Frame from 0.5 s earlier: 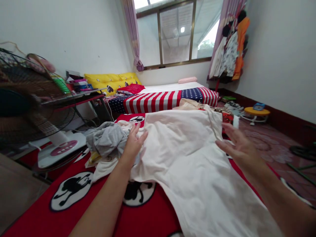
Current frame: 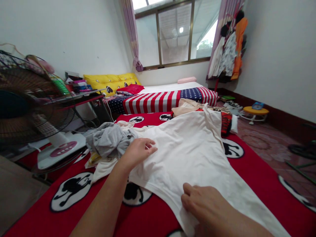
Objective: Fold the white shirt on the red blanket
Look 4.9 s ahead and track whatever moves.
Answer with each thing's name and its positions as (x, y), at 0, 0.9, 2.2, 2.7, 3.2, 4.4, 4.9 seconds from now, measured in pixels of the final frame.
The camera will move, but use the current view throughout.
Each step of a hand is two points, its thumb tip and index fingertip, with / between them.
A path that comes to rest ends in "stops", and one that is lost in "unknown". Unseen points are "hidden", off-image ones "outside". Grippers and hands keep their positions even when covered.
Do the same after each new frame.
white T-shirt: (187, 161) (194, 163) (217, 166) (219, 160) (221, 153) (212, 158) (186, 197)
left hand: (158, 149)/(156, 146) (174, 169)/(190, 157) (159, 162)/(161, 163) unknown
right hand: (199, 226)/(188, 216) (193, 212)/(187, 212) unknown

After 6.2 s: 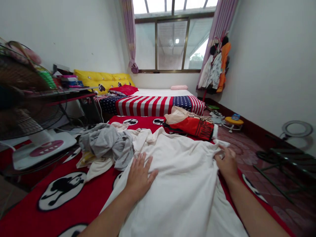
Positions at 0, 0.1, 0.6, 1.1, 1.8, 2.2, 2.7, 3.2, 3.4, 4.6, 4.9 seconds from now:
white T-shirt: (174, 181) (177, 185) (175, 194) (180, 184) (179, 183) (177, 184) (175, 184) (169, 179) (169, 177) (177, 177) (177, 177)
left hand: (156, 170)/(152, 157) (156, 170)/(152, 157) (156, 170)/(152, 157) (156, 171)/(153, 158) (157, 170)/(153, 158) (157, 170)/(154, 158) (155, 172)/(153, 158) (151, 143)/(153, 137) (148, 132)/(147, 133) (169, 143)/(165, 133) (170, 152)/(164, 143)
right hand: (217, 153)/(219, 145) (220, 154)/(225, 145) (228, 217)/(218, 201) (227, 182)/(231, 188) (199, 144)/(200, 144) (195, 144)/(197, 136) (187, 154)/(193, 146) unknown

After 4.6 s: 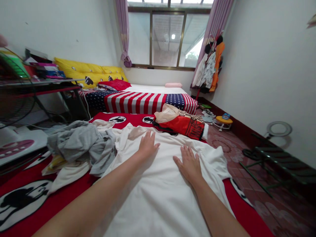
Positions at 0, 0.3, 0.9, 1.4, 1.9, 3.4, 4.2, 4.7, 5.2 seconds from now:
white T-shirt: (165, 179) (165, 179) (164, 176) (163, 178) (152, 218) (152, 218) (136, 215) (133, 210) (176, 209)
left hand: (158, 144)/(153, 133) (158, 154)/(153, 143) (158, 154)/(153, 143) unknown
right hand: (176, 156)/(182, 147) (176, 156)/(182, 147) (182, 136)/(183, 137) (182, 135)/(184, 132) (205, 172)/(202, 162) outside/(186, 235) (118, 157)/(120, 151) (128, 135)/(129, 134) (163, 144)/(166, 139)

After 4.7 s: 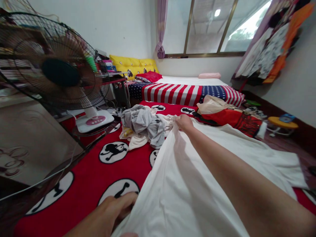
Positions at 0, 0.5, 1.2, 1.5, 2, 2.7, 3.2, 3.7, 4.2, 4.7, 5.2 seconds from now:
white T-shirt: (202, 174) (239, 188) (236, 177) (233, 175) (228, 172) (226, 166) (227, 189) (242, 205) (244, 200) (228, 193) (218, 189)
left hand: outside/(142, 211) outside (202, 159)/(198, 146) stops
right hand: (175, 121)/(175, 120) (210, 134)/(214, 130) (211, 141)/(210, 125) (224, 135)/(225, 127) (198, 133)/(196, 131) (199, 125)/(199, 119) (206, 162)/(200, 159) outside outside unknown

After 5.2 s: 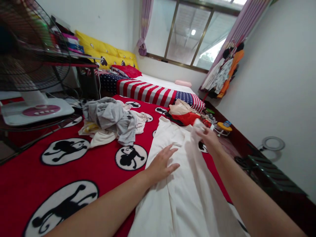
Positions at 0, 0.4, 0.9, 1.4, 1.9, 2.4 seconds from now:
white T-shirt: (178, 178) (178, 185) (173, 181) (172, 171) (175, 164) (177, 162)
left hand: (179, 166)/(178, 150) (172, 160)/(176, 149) (178, 140)/(170, 128) (167, 131)/(168, 131) (170, 134)/(170, 133) (167, 134)/(169, 130)
right hand: (190, 131)/(194, 126) (214, 192)/(212, 184) unknown

